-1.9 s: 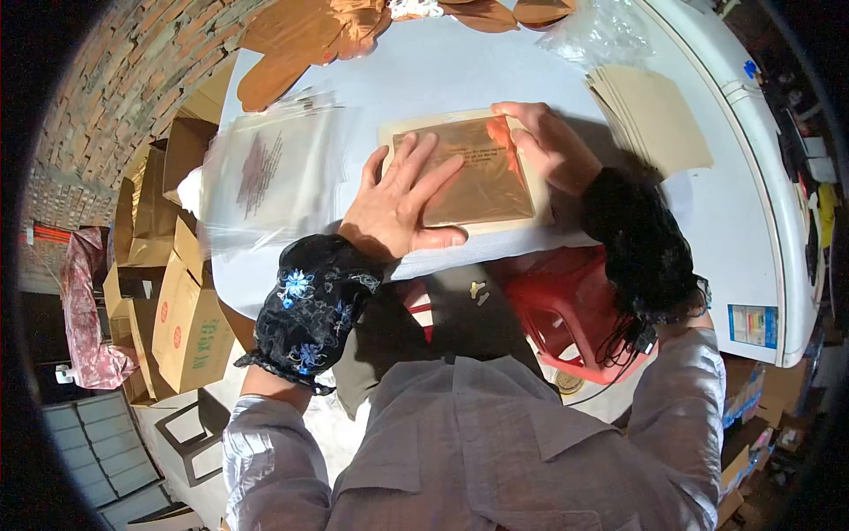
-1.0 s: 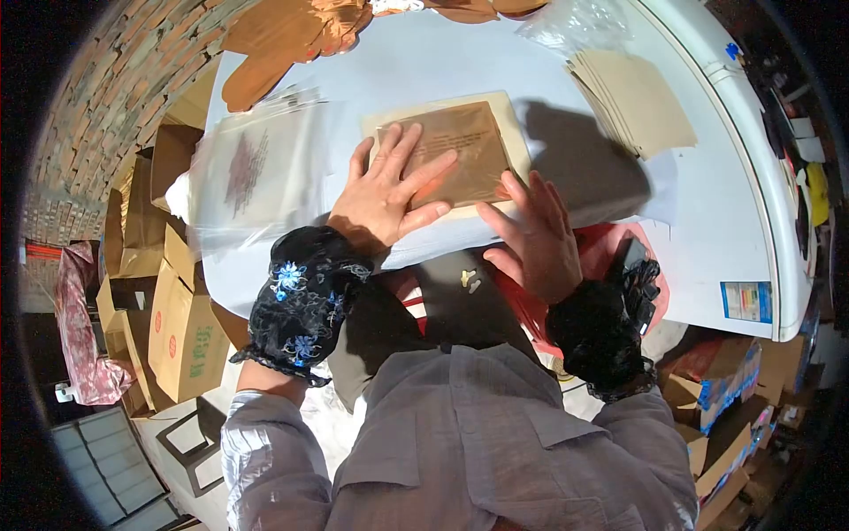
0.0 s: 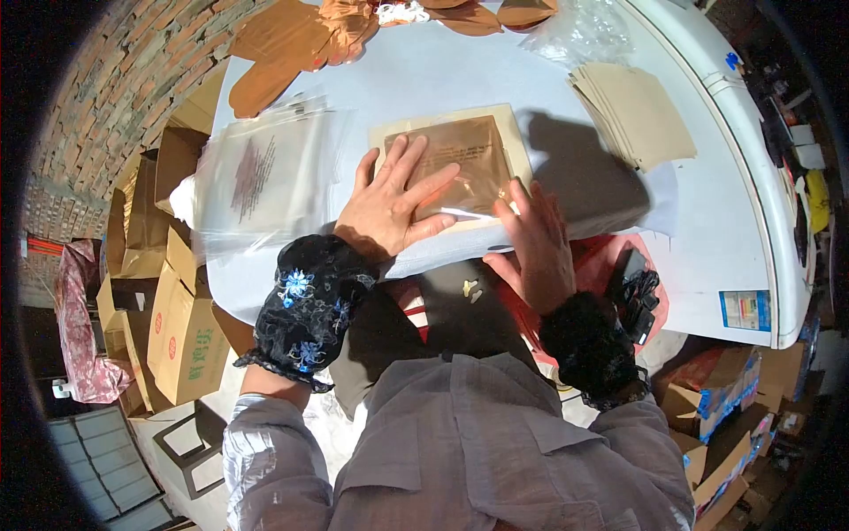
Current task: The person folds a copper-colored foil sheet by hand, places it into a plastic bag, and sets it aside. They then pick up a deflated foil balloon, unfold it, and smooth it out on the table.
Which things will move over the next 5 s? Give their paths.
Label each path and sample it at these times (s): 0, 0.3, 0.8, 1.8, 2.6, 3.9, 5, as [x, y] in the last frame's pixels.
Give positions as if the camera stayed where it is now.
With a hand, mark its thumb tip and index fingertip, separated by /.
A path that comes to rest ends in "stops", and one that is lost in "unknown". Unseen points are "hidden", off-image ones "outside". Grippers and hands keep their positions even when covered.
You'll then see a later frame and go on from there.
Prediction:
left hand: [447, 225]/[454, 168] [448, 229]/[454, 169] [446, 220]/[446, 163] [530, 245]/[543, 217] [545, 272]/[555, 252] [522, 243]/[519, 224] [541, 241]/[547, 216]
right hand: [490, 258]/[504, 203] [510, 180]/[505, 146] [484, 171]/[472, 137] stops

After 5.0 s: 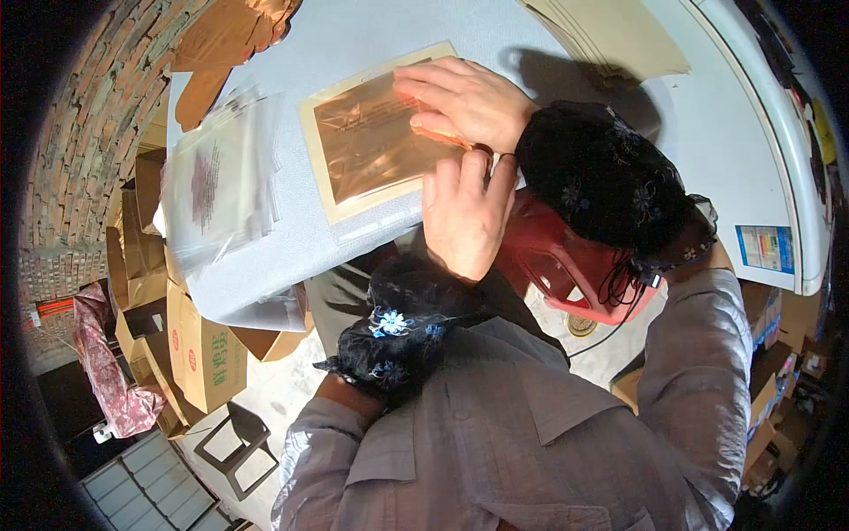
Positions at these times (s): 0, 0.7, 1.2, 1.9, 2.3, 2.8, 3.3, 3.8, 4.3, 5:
left hand: [507, 188]/[507, 156] [499, 184]/[493, 169] [478, 196]/[477, 168] [459, 203]/[464, 180] [445, 207]/[453, 179] [465, 215]/[463, 199] [470, 207]/[467, 179] [463, 204]/[463, 184] [473, 196]/[468, 191] [356, 326]/[352, 318]

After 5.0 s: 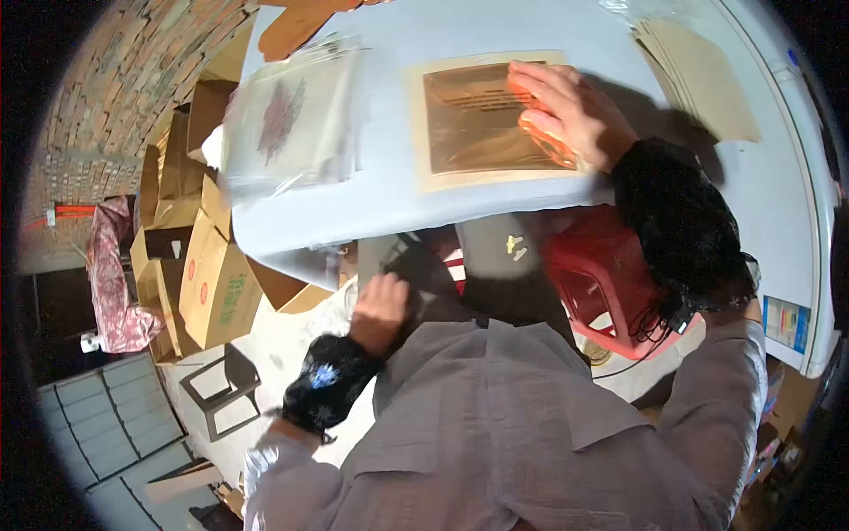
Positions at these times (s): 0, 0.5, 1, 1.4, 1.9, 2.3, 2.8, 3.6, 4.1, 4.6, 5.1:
clear plastic bag with folded copper foil and backing card: [494, 117] [494, 117] [494, 117] [494, 117] [494, 117] [494, 117] [494, 117] [494, 117] [494, 117] [502, 183] [270, 283]
left hand: [402, 298]/[401, 289] [364, 302]/[343, 276] [459, 202]/[465, 161] [460, 175]/[446, 165] [444, 167]/[452, 154] [433, 176]/[469, 162] [433, 176]/[467, 164] [435, 224]/[423, 170] [437, 225]/[418, 179] [419, 264]/[412, 250] [281, 340]/[280, 337]
right hand: [534, 113]/[517, 78] [537, 112]/[511, 75] [534, 116]/[518, 80] [533, 117]/[516, 78] [533, 115]/[516, 74] [542, 101]/[520, 69] [551, 217]/[550, 159] [573, 200]/[567, 156] [614, 205]/[618, 166] [560, 249]/[554, 228] [538, 271]/[538, 250]

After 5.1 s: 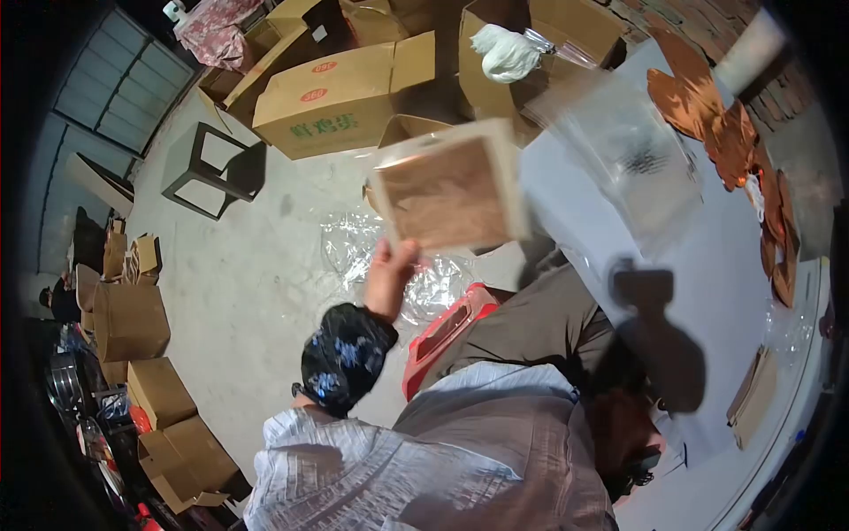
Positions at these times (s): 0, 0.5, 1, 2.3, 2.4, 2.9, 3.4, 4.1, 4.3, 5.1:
clear plastic bag with folded copper foil and backing card: [447, 190] [404, 174] [438, 177] stops
left hand: [414, 247]/[411, 241] [400, 189]/[391, 185] [447, 322]/[449, 322] [647, 223]/[649, 176] [650, 223]/[651, 175] [693, 155]/[704, 121] [721, 161]/[724, 140] [729, 164]/[731, 139] [734, 167]/[734, 136] [759, 176]/[754, 165]
right hand: [607, 402]/[616, 390] [595, 395]/[605, 383] [592, 374]/[603, 359] [620, 413]/[621, 405] [648, 414]/[652, 401] [769, 209]/[780, 198] [770, 188]/[767, 189] [774, 172]/[774, 173] [776, 168]/[771, 165] [769, 178]/[768, 175]

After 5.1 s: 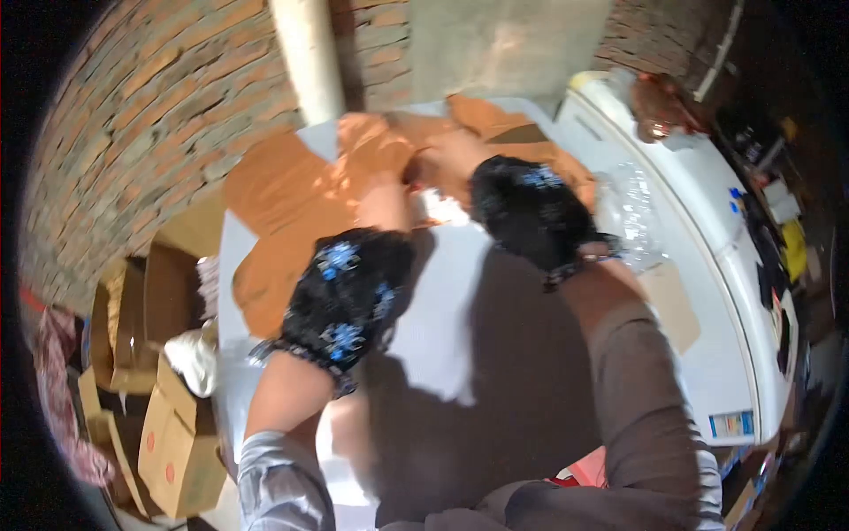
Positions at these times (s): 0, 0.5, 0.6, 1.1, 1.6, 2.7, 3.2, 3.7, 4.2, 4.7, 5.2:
copper foil letter A balloon: [393, 151] [392, 171] [383, 173] [373, 166] [355, 161] [360, 165] [359, 165] [362, 30] [305, 285] [348, 385] [460, 433]
left hand: [408, 192]/[393, 188] [382, 164]/[377, 172] [376, 162]/[368, 168] [364, 133]/[355, 129] [403, 199]/[369, 178] [354, 181]/[327, 154] [329, 123]/[323, 131] unknown
right hand: [425, 160]/[424, 154] [398, 192]/[392, 172] [390, 198]/[384, 177] [361, 204]/[363, 191] [392, 181]/[394, 168] [378, 207]/[385, 181] [383, 203]/[389, 192] [364, 222]/[363, 189] [384, 206]/[382, 190] [428, 296]/[415, 306] [577, 363]/[561, 346]

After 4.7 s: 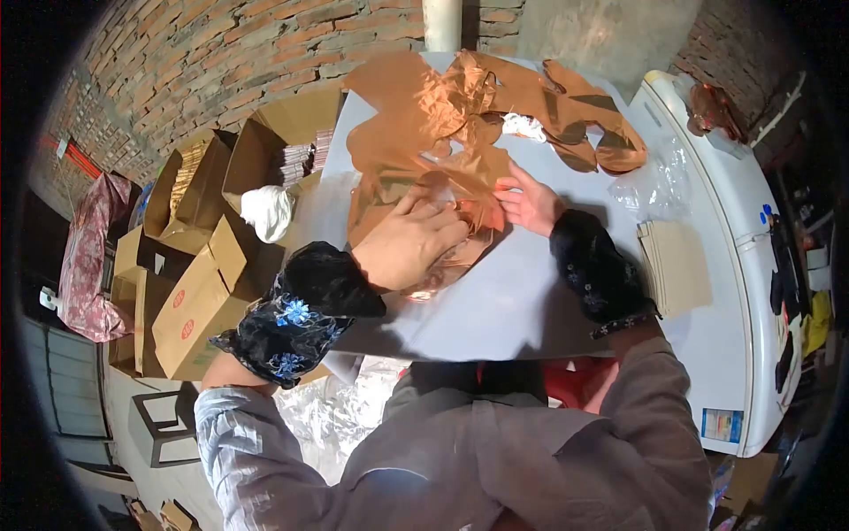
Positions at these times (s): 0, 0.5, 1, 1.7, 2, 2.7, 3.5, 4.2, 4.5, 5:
copper foil letter A balloon: [438, 202] [513, 257] [547, 272] [579, 264] [574, 249] [528, 272] [537, 255] [512, 241] stops
left hand: [440, 254]/[455, 237] [477, 337]/[473, 311] [484, 295]/[476, 274] [518, 329]/[495, 285] [517, 291]/[495, 265] [472, 304]/[476, 265] [463, 257]/[469, 228] [372, 143]/[347, 131] [378, 154]/[358, 134] [363, 148]/[351, 142]
right hand: [511, 163]/[495, 181] [607, 242]/[597, 230] [634, 271]/[630, 238] [660, 223]/[656, 201] [676, 189]/[666, 171] [613, 306]/[614, 289] [575, 292]/[587, 252] [557, 274]/[559, 237] [510, 195]/[506, 161] [430, 148]/[437, 126]

